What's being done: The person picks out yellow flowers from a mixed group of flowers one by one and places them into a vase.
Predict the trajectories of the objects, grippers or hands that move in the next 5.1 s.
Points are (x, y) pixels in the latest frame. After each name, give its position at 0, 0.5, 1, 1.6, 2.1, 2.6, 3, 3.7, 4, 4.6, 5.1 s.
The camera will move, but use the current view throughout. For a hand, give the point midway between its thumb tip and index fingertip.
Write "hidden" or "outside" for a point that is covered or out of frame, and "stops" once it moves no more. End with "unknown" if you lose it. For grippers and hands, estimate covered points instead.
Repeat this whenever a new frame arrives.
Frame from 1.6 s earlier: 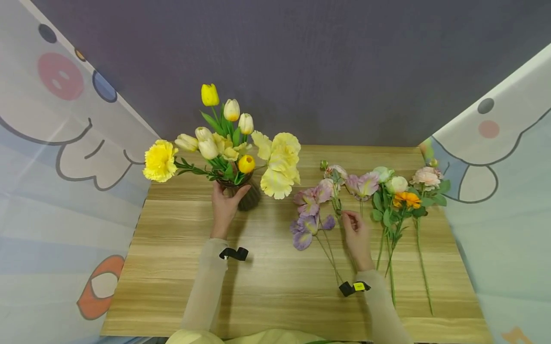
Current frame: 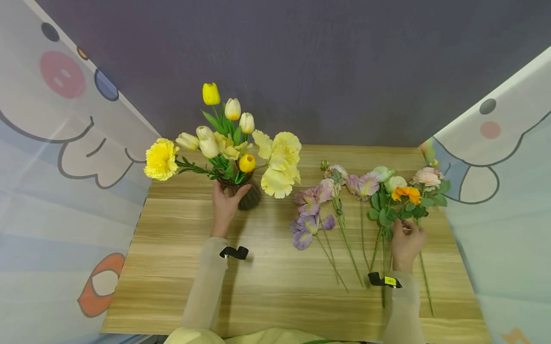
orange carnation: (405, 196) (399, 180) (385, 164) (386, 164) (336, 168) (265, 179) stops
right hand: (405, 223) (394, 209) (366, 196) (335, 181) (295, 166) (259, 185) (269, 195) (336, 213) (356, 217) (376, 223) (392, 228)

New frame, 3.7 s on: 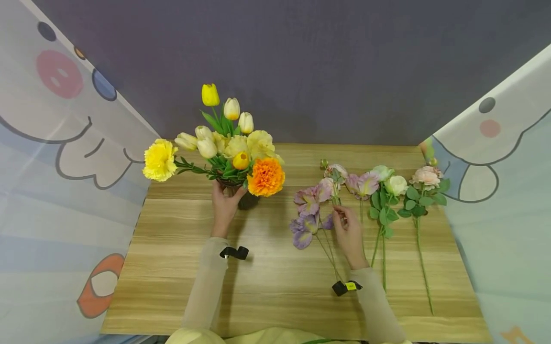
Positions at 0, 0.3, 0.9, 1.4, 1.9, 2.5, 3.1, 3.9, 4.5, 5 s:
cream rose: (396, 185) (396, 185) (396, 185) (396, 185) (395, 186) (395, 184) (394, 155) (432, 138) (417, 127) (333, 128)
right hand: (336, 212) (356, 216) (376, 222) (392, 227) (392, 228) (396, 227) (395, 205) (370, 166) (333, 151) (277, 160)

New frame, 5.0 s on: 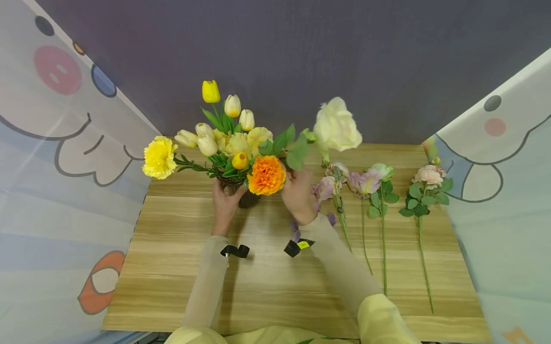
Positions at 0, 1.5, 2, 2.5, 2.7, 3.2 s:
cream rose: (336, 126) (274, 145) (264, 150) (274, 154) (266, 145) (266, 145)
right hand: (278, 158) (260, 159) (252, 163) (251, 163) (258, 175) (279, 194)

